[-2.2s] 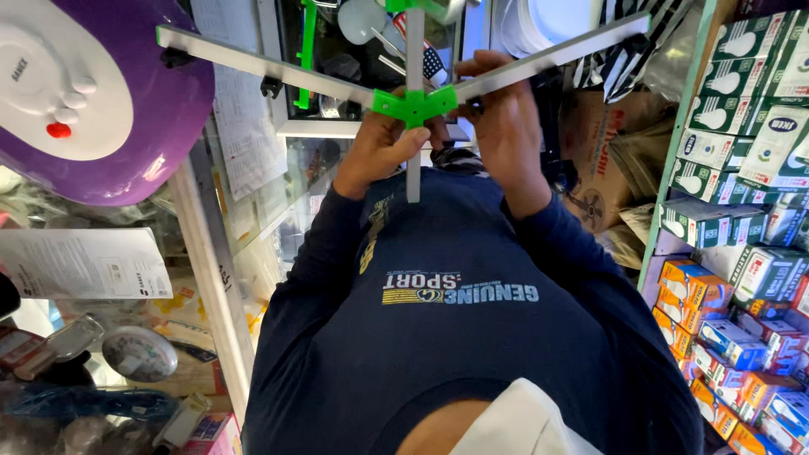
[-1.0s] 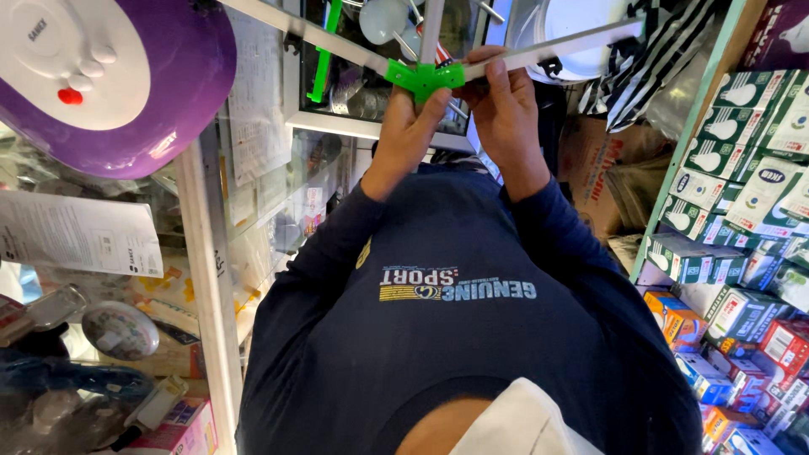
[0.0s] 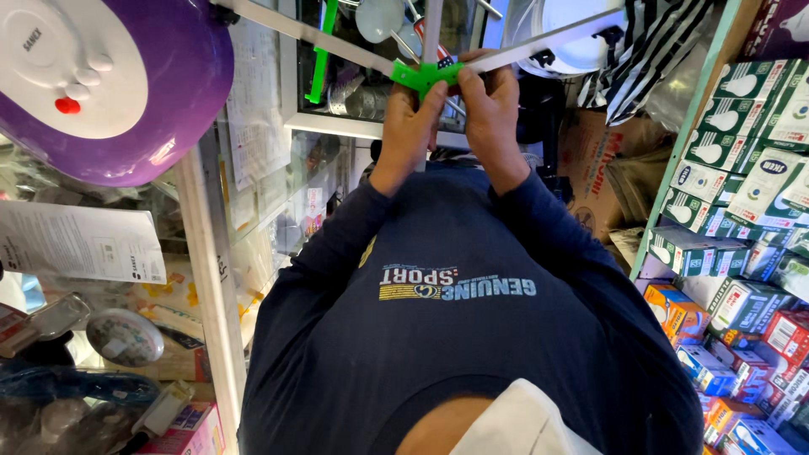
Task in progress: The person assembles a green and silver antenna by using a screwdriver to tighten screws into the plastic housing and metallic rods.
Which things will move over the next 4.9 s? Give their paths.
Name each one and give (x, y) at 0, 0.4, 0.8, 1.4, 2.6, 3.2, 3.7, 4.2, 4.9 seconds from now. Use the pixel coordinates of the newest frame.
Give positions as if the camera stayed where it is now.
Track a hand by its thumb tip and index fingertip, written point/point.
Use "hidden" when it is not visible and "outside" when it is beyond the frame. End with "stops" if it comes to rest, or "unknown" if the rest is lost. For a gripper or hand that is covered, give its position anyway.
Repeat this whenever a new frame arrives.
green and silver antenna: (426, 76) (423, 75) (420, 73) (399, 46) (409, 53) (412, 59) stops
left hand: (440, 86)/(441, 79) (438, 83)/(441, 80) (433, 81)/(433, 84) (413, 56)/(411, 74) (419, 64)/(418, 72) (425, 69)/(426, 69) (430, 67)/(427, 63) (426, 66)/(426, 76) (429, 66)/(432, 75)
right hand: (466, 71)/(466, 58) (461, 70)/(475, 43) (514, 78)/(477, 66) (473, 108)/(470, 102) (447, 116)/(449, 110) (452, 63)/(451, 56) (448, 72)/(443, 60) (438, 65)/(439, 59) (436, 63)/(449, 63)

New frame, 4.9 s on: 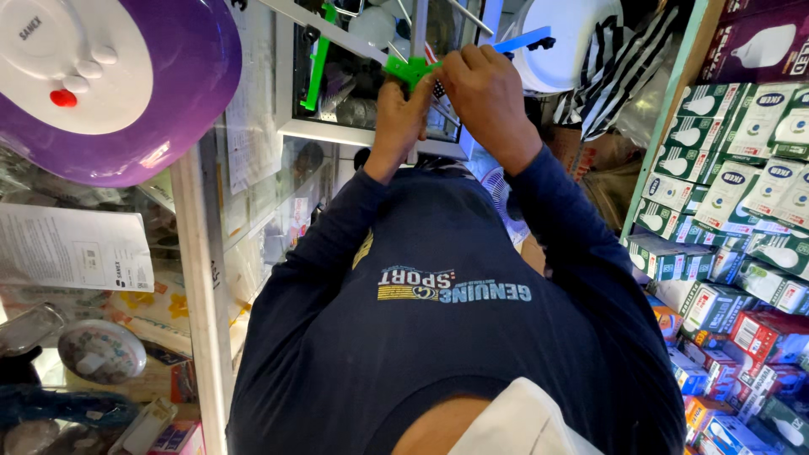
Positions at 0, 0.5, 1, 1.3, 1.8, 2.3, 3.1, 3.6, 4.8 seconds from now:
right hand: (440, 73)/(452, 74) (448, 78)/(454, 79) (447, 71)/(455, 69) (448, 72)/(455, 69) (450, 73)/(459, 72) (461, 85)/(463, 82) (452, 85)/(461, 87) (455, 92)/(463, 93) (450, 87)/(462, 86)

